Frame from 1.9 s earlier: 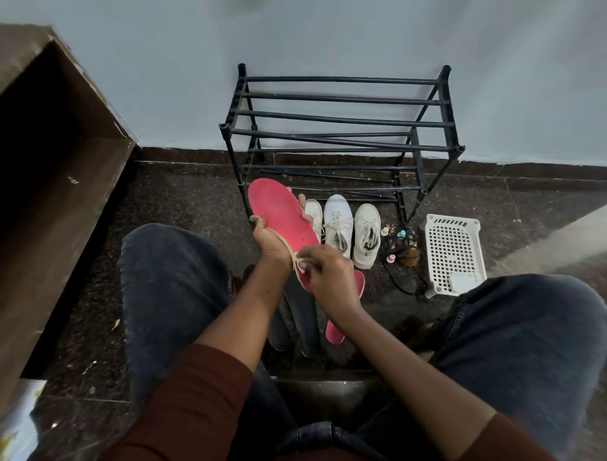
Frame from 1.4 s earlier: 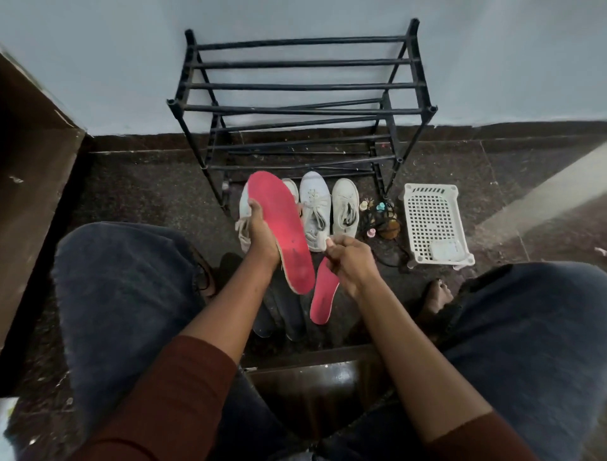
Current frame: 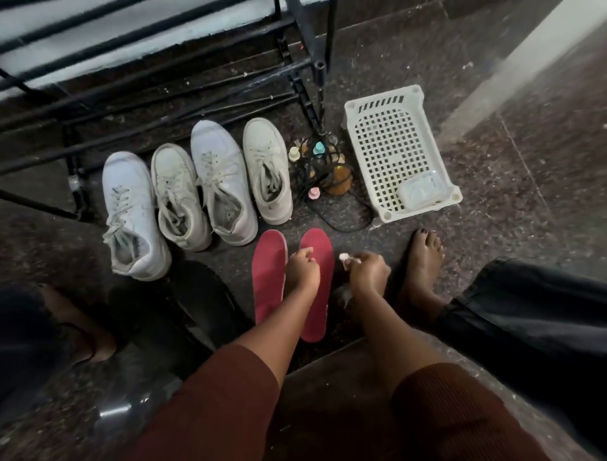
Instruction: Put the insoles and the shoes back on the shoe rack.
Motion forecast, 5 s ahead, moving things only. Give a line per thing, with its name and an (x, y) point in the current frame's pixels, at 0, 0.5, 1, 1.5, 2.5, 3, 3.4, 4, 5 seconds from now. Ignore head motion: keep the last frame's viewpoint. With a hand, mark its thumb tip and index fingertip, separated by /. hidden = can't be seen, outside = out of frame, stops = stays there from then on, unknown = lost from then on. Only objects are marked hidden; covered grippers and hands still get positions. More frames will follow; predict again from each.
pink insole: (268, 276) (268, 276) (268, 276) (268, 276) (268, 276) (268, 276) (268, 276) (271, 278) (216, 159)
pink insole: (321, 283) (321, 283) (321, 283) (321, 283) (321, 283) (321, 283) (321, 283) (315, 276) (273, 142)
small white tissue: (346, 259) (429, 191) (416, 197) stops
black insole: (156, 318) (156, 318) (156, 318) (151, 331) (33, 177) (28, 97) (21, 91) stops
black insole: (211, 304) (211, 304) (211, 304) (213, 305) (127, 162) (97, 74) (95, 69) stops
left hand: (307, 261)/(311, 248) (387, 215)/(389, 206) (269, 287)/(274, 273) (182, 352)/(151, 361) (56, 221)/(36, 206) (25, 119)/(23, 121) (23, 133)/outside (273, 303)/(254, 297) (220, 193)/(201, 169)
right hand: (348, 260)/(348, 257) (430, 192)/(433, 187) (315, 270)/(312, 268) (228, 334)/(239, 318) (156, 194)/(157, 180) (94, 83)/(132, 71) (150, 117)/(165, 116) (301, 299)/(326, 297) (270, 178)/(271, 166)

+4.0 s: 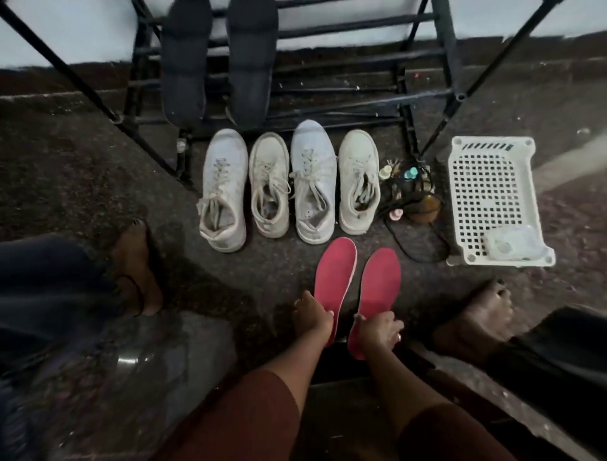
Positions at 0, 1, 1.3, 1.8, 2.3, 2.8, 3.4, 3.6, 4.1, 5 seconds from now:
pink insole: (332, 285) (335, 161) (333, 48) (332, 36) stops
pink insole: (377, 297) (399, 160) (400, 46) (386, 37) stops
white sneaker: (223, 190) (223, 190) (223, 190) (223, 190) (223, 190) (225, 189) (233, 212) (232, 218) (227, 257) outside
white sneaker: (314, 182) (314, 182) (314, 182) (314, 182) (314, 182) (299, 169) (304, 192) (302, 190) (302, 258) hidden
left hand: (330, 310)/(311, 298) (332, 193)/(320, 166) (330, 77)/(319, 61) (334, 43)/(326, 41) (244, 218)/(239, 204) (243, 241)/(229, 232) (256, 266)/(247, 261) (249, 277)/(242, 269) (254, 324)/(244, 311) (85, 179)/(37, 134)
right hand: (359, 315)/(383, 321) (386, 192)/(391, 181) (393, 66)/(404, 56) (391, 35)/(399, 38) (327, 208)/(339, 193) (301, 232)/(312, 224) (310, 247)/(317, 245) (308, 246)/(313, 248) (309, 300)/(318, 293) (221, 140)/(245, 119)

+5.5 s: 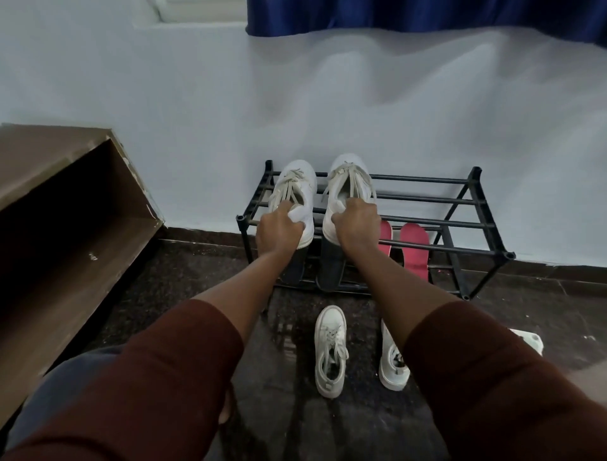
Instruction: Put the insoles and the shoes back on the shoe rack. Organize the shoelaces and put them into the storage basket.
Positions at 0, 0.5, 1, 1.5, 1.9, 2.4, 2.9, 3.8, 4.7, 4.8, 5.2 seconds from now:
white sneaker: (292, 200) (301, 196) (305, 214) stops
cream sneaker with pink heel: (330, 351) (330, 351) (330, 351) (328, 344) (344, 352) (352, 352) (386, 321) (407, 197) (408, 204) stops
cream sneaker with pink heel: (394, 359) (394, 359) (394, 359) (398, 336) (386, 351) (396, 351) (452, 330) (459, 200) (456, 211) stops
left hand: (300, 222)/(292, 211) (306, 230)/(288, 197) (329, 351)/(320, 321) (342, 389)/(336, 383) (353, 395)/(345, 391) (367, 409)/(359, 407) (407, 401)/(401, 393) (424, 220)/(414, 212) (414, 319)/(414, 303) (401, 340)/(403, 326) (397, 390)/(396, 386)
right hand: (344, 217)/(346, 216) (338, 221)/(350, 197) (386, 344)/(399, 330) (385, 370)/(392, 366) (378, 384)/(384, 388) (382, 391)/(388, 397) (430, 377)/(443, 386) (451, 217)/(458, 223) (495, 349)/(487, 349) (482, 368)/(474, 370) (450, 411)/(442, 411)

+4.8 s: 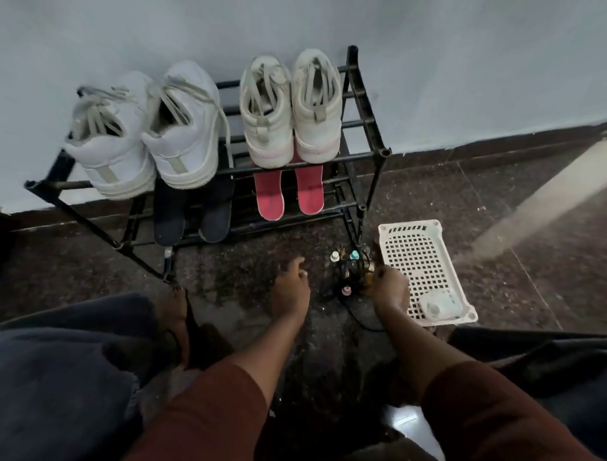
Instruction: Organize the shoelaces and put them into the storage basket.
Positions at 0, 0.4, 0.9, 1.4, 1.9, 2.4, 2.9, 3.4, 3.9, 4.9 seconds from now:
black shoelaces: (352, 281) (352, 281) (352, 281) (344, 281) (330, 311) (317, 296) (320, 287) (307, 273) (304, 290) (277, 277)
left hand: (300, 271)/(302, 256) (317, 314)/(317, 310) (327, 318)/(327, 316) (341, 277)/(355, 297) (289, 239)/(299, 237) (264, 255)/(275, 250) (314, 275)/(319, 270) (239, 274)/(241, 283) (299, 278)/(300, 263) (210, 283)/(208, 283)
right hand: (381, 273)/(376, 277) (366, 316)/(361, 317) (381, 298)/(377, 301) (345, 295)/(346, 296) (349, 339)/(349, 336) (347, 303)/(344, 314) (323, 275)/(322, 279) (365, 254)/(360, 259) (309, 274)/(306, 276) (355, 262)/(348, 265)

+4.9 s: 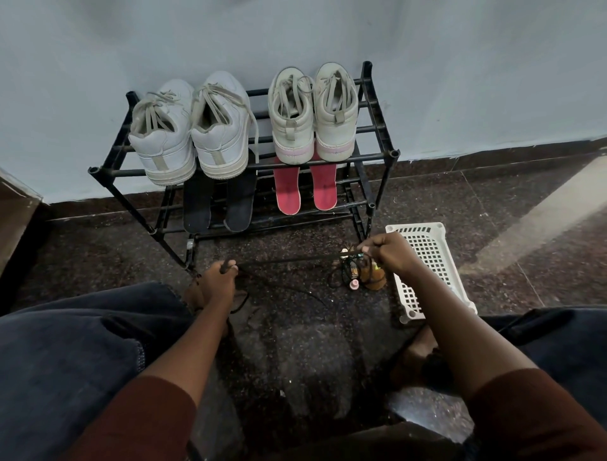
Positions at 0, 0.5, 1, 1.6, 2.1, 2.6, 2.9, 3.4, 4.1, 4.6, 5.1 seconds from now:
black shoelaces: (294, 261) (307, 292) (307, 279) (330, 264) (314, 273) (325, 269) (333, 267) (310, 272) (327, 269) (328, 272) (318, 256)
left hand: (233, 267)/(230, 267) (253, 252)/(264, 248) (309, 241)/(316, 239) (278, 234)/(282, 228) (313, 236)/(316, 240) (291, 224)/(296, 223) (285, 218)/(288, 213) (307, 235)/(312, 232) (284, 216)/(292, 211) (299, 212)/(297, 208) (317, 220)/(320, 216)
right hand: (365, 249)/(358, 252) (360, 238)/(356, 246) (311, 255)/(309, 260) (363, 260)/(357, 269) (316, 249)/(307, 249) (339, 265)/(330, 270) (358, 265)/(356, 272) (313, 247)/(305, 254) (342, 265)/(331, 273) (337, 238)/(334, 242) (324, 218)/(328, 206)

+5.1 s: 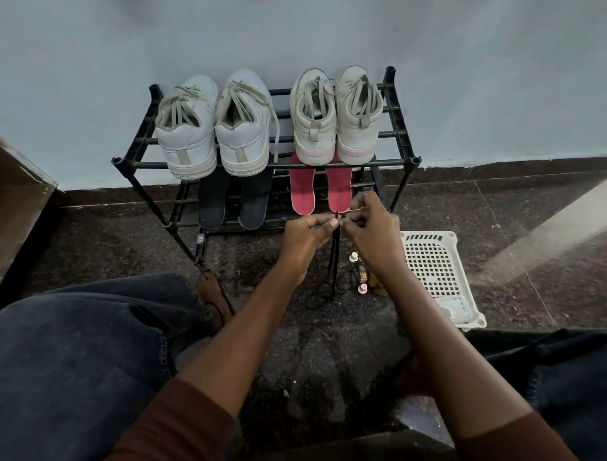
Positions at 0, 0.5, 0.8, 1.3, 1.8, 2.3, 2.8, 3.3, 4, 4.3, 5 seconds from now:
black shoelaces: (334, 259) (332, 260) (332, 259) (332, 259) (328, 257) (348, 263) (352, 272) (351, 266) (346, 263) (350, 270) (340, 271)
left hand: (336, 222)/(339, 219) (334, 226)/(335, 221) (334, 222)/(338, 215) (335, 220)/(339, 217) (323, 210)/(332, 213) (281, 201)/(285, 197) (334, 237)/(336, 234) (311, 232)/(312, 241) (338, 245)/(336, 243) (319, 239)/(317, 237) (338, 251)/(339, 243)
right hand: (344, 221)/(350, 209) (343, 222)/(349, 211) (342, 219)/(356, 209) (342, 223)/(353, 216) (332, 226)/(326, 227) (342, 239)/(333, 237) (340, 237)/(337, 234) (353, 238)/(348, 235) (341, 242)/(339, 239) (349, 239)/(347, 235) (338, 244)/(334, 244)

